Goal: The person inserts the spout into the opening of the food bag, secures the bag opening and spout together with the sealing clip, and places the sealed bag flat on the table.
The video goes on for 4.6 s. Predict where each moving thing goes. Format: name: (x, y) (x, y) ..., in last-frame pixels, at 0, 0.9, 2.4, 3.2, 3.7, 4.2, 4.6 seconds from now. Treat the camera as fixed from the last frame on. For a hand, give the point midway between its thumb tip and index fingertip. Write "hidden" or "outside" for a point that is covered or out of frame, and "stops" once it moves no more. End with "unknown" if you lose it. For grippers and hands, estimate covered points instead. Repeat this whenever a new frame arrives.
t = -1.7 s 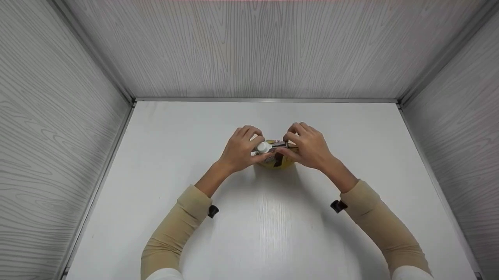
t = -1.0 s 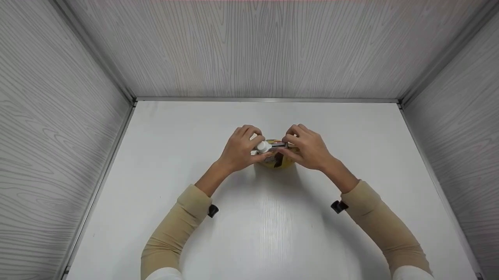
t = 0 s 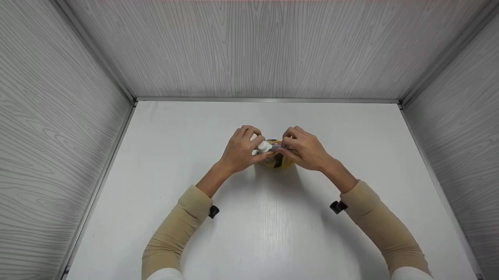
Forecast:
left hand: (264, 144) (264, 145) (262, 147) (260, 147) (257, 148) stops
right hand: (278, 146) (278, 146) (288, 147) (296, 149) (299, 147) stops

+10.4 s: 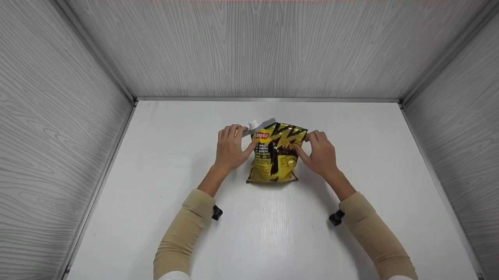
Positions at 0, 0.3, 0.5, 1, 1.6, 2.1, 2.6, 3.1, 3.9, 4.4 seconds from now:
right hand: (296, 140) (295, 140) (294, 141) (293, 141) (292, 144) (291, 145) (291, 148) (290, 150) stops

